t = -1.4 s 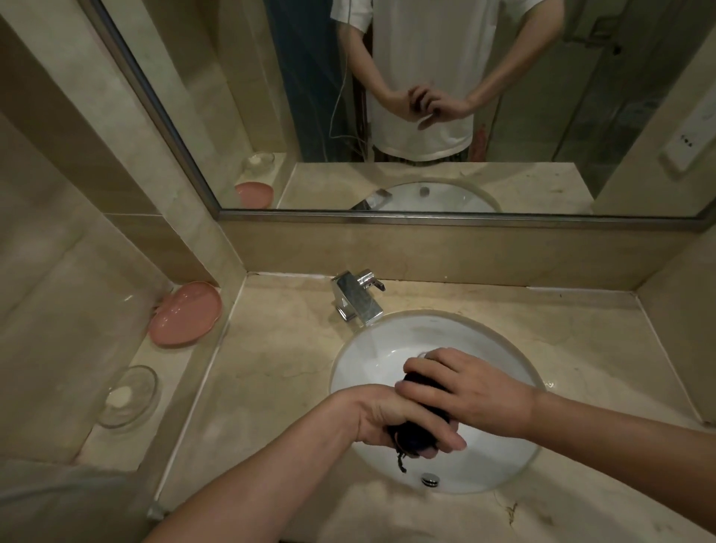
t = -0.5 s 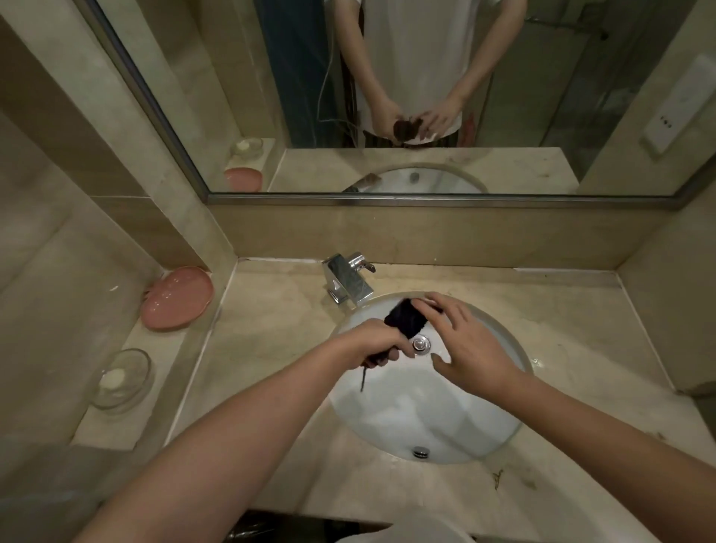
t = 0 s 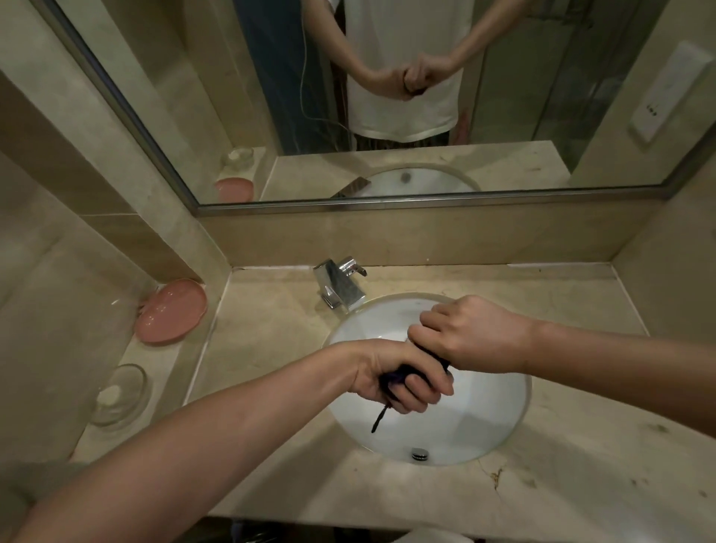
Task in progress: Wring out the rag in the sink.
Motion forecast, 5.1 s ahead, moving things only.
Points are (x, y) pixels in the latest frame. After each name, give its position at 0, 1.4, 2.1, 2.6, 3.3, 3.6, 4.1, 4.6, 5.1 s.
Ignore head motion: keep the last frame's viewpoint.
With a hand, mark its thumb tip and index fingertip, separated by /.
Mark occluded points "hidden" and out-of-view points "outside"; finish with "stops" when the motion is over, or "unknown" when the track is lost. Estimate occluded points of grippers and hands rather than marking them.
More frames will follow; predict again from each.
dark purple rag: (414, 369) (424, 303) (408, 335) (443, 351) (454, 325) (460, 333) (459, 348) (442, 335) (434, 368)
left hand: (445, 401)/(424, 373) (417, 326)/(413, 311) (414, 340)/(410, 329) (419, 368)/(428, 336) (425, 334)/(428, 302) (470, 309)/(471, 292) (450, 342)/(468, 330) (465, 359)/(462, 352) (470, 370)/(470, 377)
right hand: (441, 335)/(433, 336) (427, 319)/(425, 304) (433, 320)/(437, 310) (421, 306)/(412, 316) (538, 317)/(532, 314) (423, 354)/(433, 339) (455, 341)/(445, 319) (487, 357)/(461, 330) (452, 346)/(435, 331)

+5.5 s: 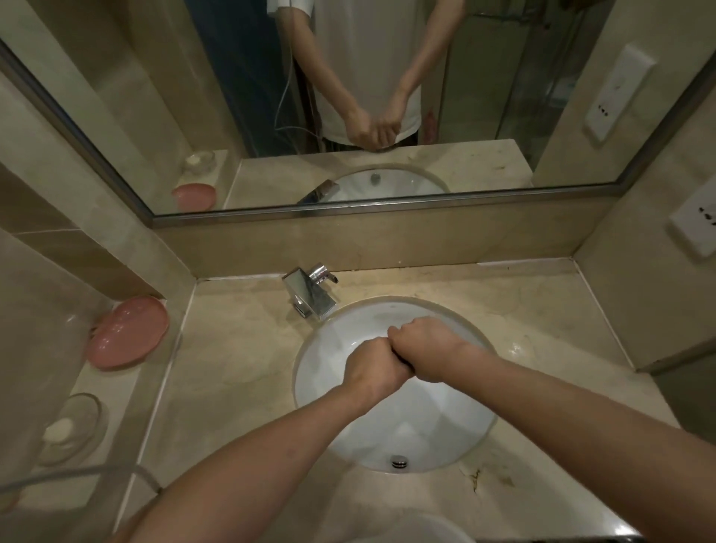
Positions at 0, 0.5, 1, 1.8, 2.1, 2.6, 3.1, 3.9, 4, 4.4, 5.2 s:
dark purple rag: (401, 358) (377, 373) (392, 331) (371, 310) (388, 345) (386, 340) (388, 338) (380, 351) (380, 359) (381, 349) (389, 331)
left hand: (409, 369)/(401, 373) (421, 398)/(400, 380) (394, 346)/(391, 342) (384, 346)/(365, 330) (424, 382)/(413, 368) (397, 366)/(389, 366) (390, 353)/(376, 357) (418, 382)/(393, 361) (414, 381)/(392, 363) (390, 366)/(381, 368) (386, 351)/(381, 343)
right hand: (417, 349)/(404, 343) (377, 332)/(359, 320) (402, 322)/(399, 321) (412, 337)/(390, 297) (384, 312)/(374, 301) (404, 329)/(395, 324) (400, 344)/(404, 343) (380, 305)/(381, 305) (401, 324)/(403, 324) (394, 341)/(391, 341) (400, 337)/(391, 329)

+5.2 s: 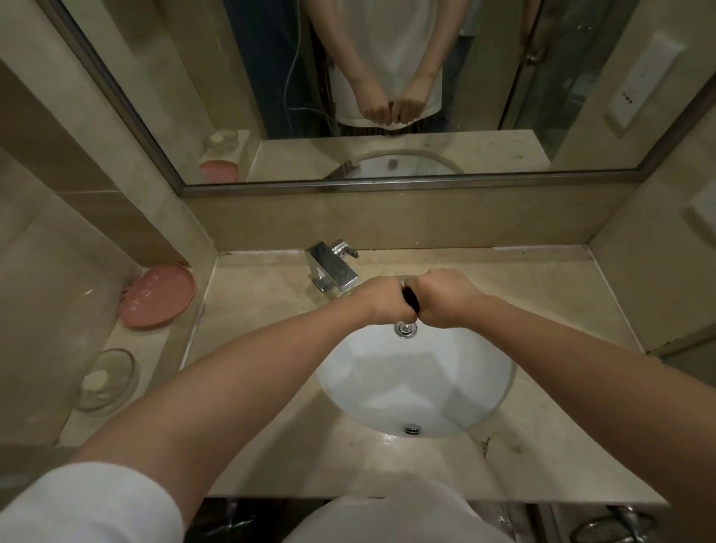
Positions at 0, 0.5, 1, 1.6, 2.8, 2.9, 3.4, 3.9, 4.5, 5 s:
dark purple rag: (411, 299) (394, 320) (386, 350) (379, 337) (395, 338) (396, 336) (388, 323) (407, 310) (419, 351) (391, 332)
left hand: (408, 317)/(402, 311) (382, 289)/(379, 328) (379, 331)/(380, 333) (379, 338)/(378, 313) (392, 315)/(398, 288) (390, 321)/(396, 296) (351, 314)/(327, 282) (336, 277)/(333, 287) (370, 381)/(389, 365) (396, 309)/(401, 314)
right hand: (421, 304)/(413, 297) (389, 320)/(387, 306) (407, 315)/(405, 336) (418, 301)/(405, 299) (417, 329)/(389, 331) (429, 317)/(405, 313) (463, 301)/(459, 279) (486, 261)/(479, 273) (420, 306)/(432, 294) (442, 303)/(405, 333)

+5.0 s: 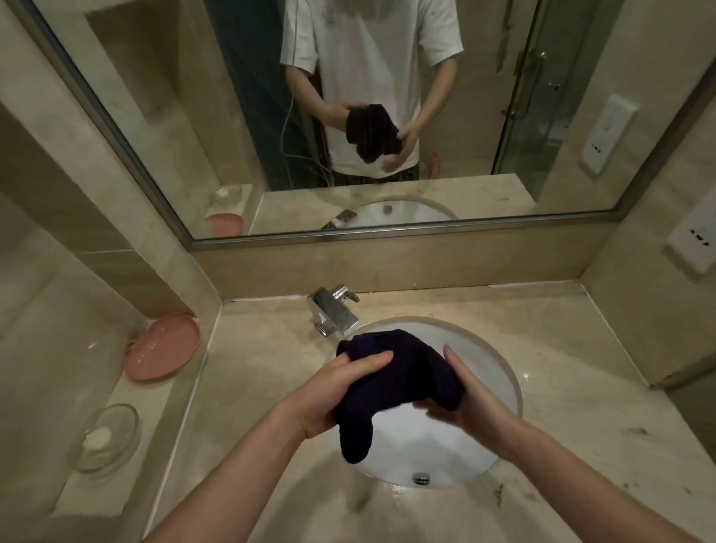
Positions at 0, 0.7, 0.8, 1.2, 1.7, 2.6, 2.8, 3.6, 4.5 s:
dark purple rag: (394, 378) (392, 405) (390, 412) (403, 376) (410, 376) (413, 384) (407, 400) (367, 409) (190, 381)
left hand: (398, 357)/(402, 361) (386, 372)/(407, 371) (381, 378)/(404, 377) (362, 361)/(370, 354) (351, 366)/(346, 349) (388, 399)/(411, 382) (418, 384)/(425, 376) (359, 412)/(360, 390) (175, 376)/(170, 378)
right hand: (442, 347)/(408, 378) (437, 361)/(398, 377) (436, 352)/(404, 363) (454, 359)/(451, 341) (464, 364)/(465, 326) (421, 363)/(420, 335) (405, 347)/(400, 312) (384, 404)/(379, 392) (187, 370)/(196, 357)

